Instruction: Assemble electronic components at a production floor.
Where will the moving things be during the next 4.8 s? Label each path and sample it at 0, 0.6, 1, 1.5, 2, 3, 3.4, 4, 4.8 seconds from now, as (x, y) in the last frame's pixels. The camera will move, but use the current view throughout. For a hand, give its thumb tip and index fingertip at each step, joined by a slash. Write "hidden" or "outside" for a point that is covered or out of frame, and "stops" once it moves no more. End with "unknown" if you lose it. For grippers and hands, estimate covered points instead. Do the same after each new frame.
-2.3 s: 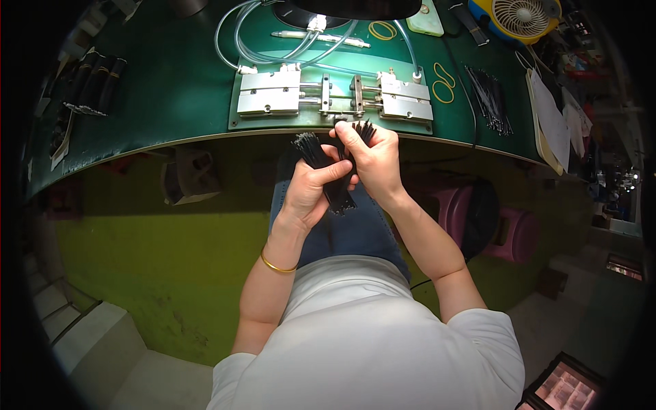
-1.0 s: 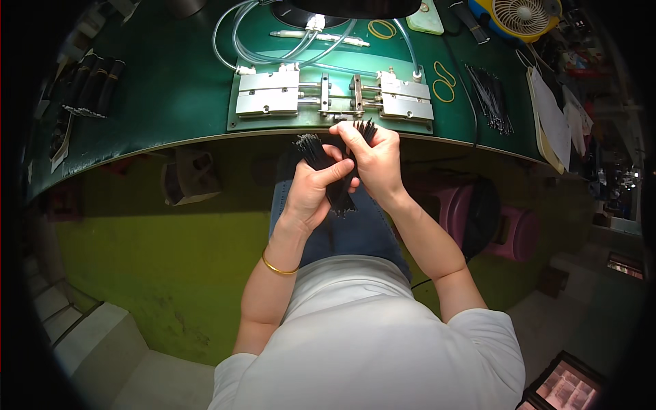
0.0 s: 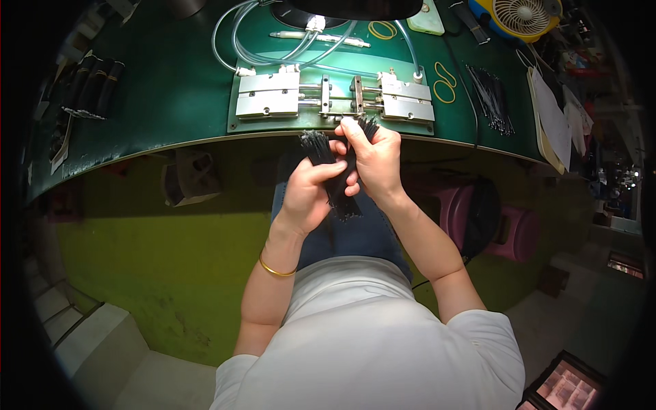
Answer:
bundle of thin black wires: (328, 170) (319, 163) stops
bundle of thin black wires: (363, 136) (373, 148) (371, 140) (373, 133) (370, 139) (370, 135) stops
right hand: (347, 120)/(338, 137) (342, 134)/(334, 141) (344, 123)/(334, 134) (343, 120)/(335, 136) (340, 125)/(332, 140) (342, 125)/(336, 138) (341, 124)/(332, 136) (343, 123)/(335, 138) (344, 120)/(336, 134)

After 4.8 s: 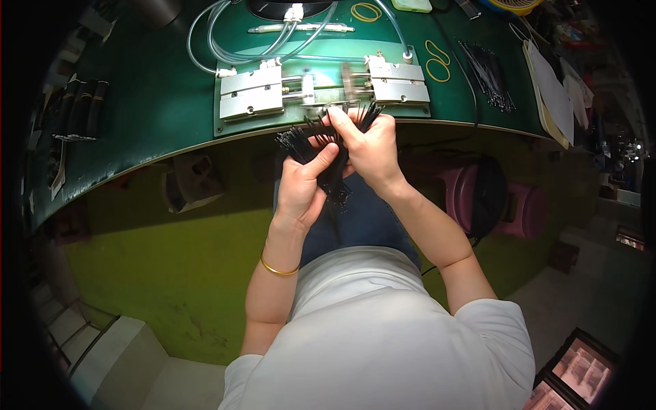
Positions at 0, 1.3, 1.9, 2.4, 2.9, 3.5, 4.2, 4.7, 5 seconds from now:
bundle of thin black wires: (314, 153) (314, 153) (315, 156) (314, 156) (316, 155) (316, 156) (315, 163) (308, 155) (311, 175)
bundle of thin black wires: (365, 122) (363, 123) (364, 122) (363, 123) (364, 121) (363, 120) (362, 126) (356, 116) (359, 145)
left hand: (330, 144)/(336, 136) (331, 145)/(337, 139) (336, 144)/(338, 142) (334, 145)/(334, 145) (335, 142)/(335, 144) (334, 143)/(334, 146) (338, 151)/(336, 152) (322, 139)/(332, 135) (332, 163)/(336, 154)
right hand: (334, 110)/(327, 126) (331, 114)/(326, 131) (332, 111)/(326, 126) (333, 115)/(325, 130) (335, 110)/(327, 126) (335, 113)/(327, 129) (332, 121)/(326, 130) (331, 108)/(326, 125) (333, 134)/(325, 142)

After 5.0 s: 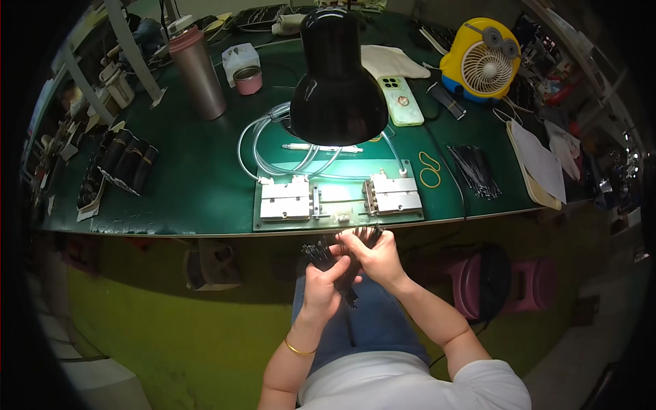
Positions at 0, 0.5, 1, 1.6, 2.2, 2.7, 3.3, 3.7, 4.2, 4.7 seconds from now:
bundle of thin black wires: (367, 241) (366, 223) stops
left hand: (345, 256)/(348, 249) (344, 246)/(344, 242) (348, 246)/(346, 243) (351, 246)/(348, 244) (344, 248)/(350, 242) (345, 250)/(348, 247) (345, 246)/(349, 242) (345, 242)/(350, 240) stops
right hand: (345, 232)/(340, 239) (345, 218)/(340, 227) (346, 217)/(342, 228) (347, 220)/(343, 229) (345, 226)/(343, 235) (346, 221)/(340, 228) stops

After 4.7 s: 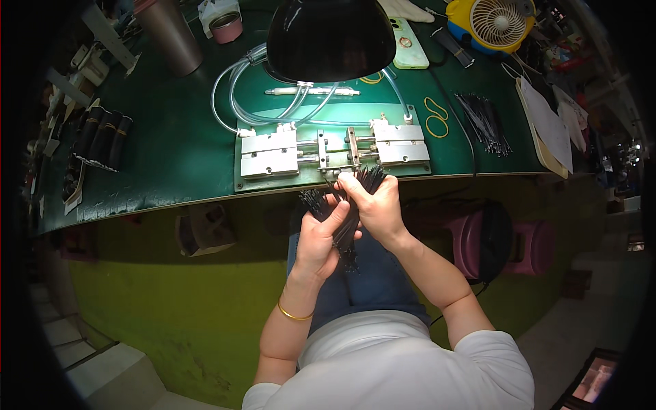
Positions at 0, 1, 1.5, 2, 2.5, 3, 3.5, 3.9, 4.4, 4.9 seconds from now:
bundle of thin black wires: (325, 217) (324, 219) (325, 217) (325, 216) (326, 219) (327, 216) (327, 217) (325, 213) (325, 234) (350, 310)
bundle of thin black wires: (367, 184) (368, 183) (366, 187) (368, 184) (367, 186) (369, 183) (368, 187) (368, 182) (401, 177) (471, 117)
left hand: (345, 203)/(349, 202) (343, 205)/(347, 202) (345, 202)/(349, 201) (346, 201)/(348, 201) (345, 207)/(347, 207) (347, 205)/(347, 206) (346, 203)/(346, 208) (347, 201)/(345, 206) (334, 218)/(339, 229) (357, 296)/(363, 300)
right hand: (344, 176)/(339, 187) (342, 177)/(337, 185) (340, 182)/(336, 193) (343, 175)/(339, 187) (342, 179)/(337, 191) (344, 175)/(340, 186) (342, 178)/(338, 192) (344, 174)/(339, 186) (384, 166)/(380, 180) (454, 103)/(474, 94)

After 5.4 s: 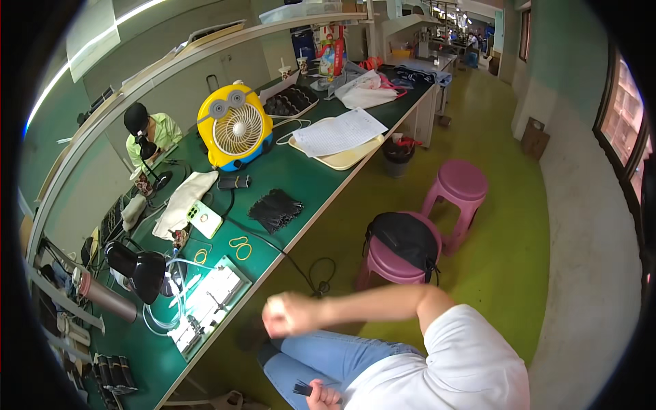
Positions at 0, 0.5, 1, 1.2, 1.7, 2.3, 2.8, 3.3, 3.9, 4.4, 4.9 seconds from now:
bundle of thin black wires: (311, 392) (312, 377) (319, 380) (322, 382) (245, 343) (233, 340) (232, 341) stops
left hand: (316, 384)/(318, 384) (323, 380)/(319, 375) (335, 383)/(333, 378) (319, 376)/(319, 373) (255, 340)/(256, 336) (241, 336)/(241, 332) stops
right hand: (275, 332)/(276, 329) (304, 379)/(307, 385) (308, 392)/(307, 387) (287, 378)/(286, 371) (235, 330)/(240, 336) (222, 321)/(226, 329) (222, 320)/(226, 329) (220, 322)/(225, 330) (220, 321)/(227, 330) (220, 329)/(226, 335) (221, 319)/(226, 327)

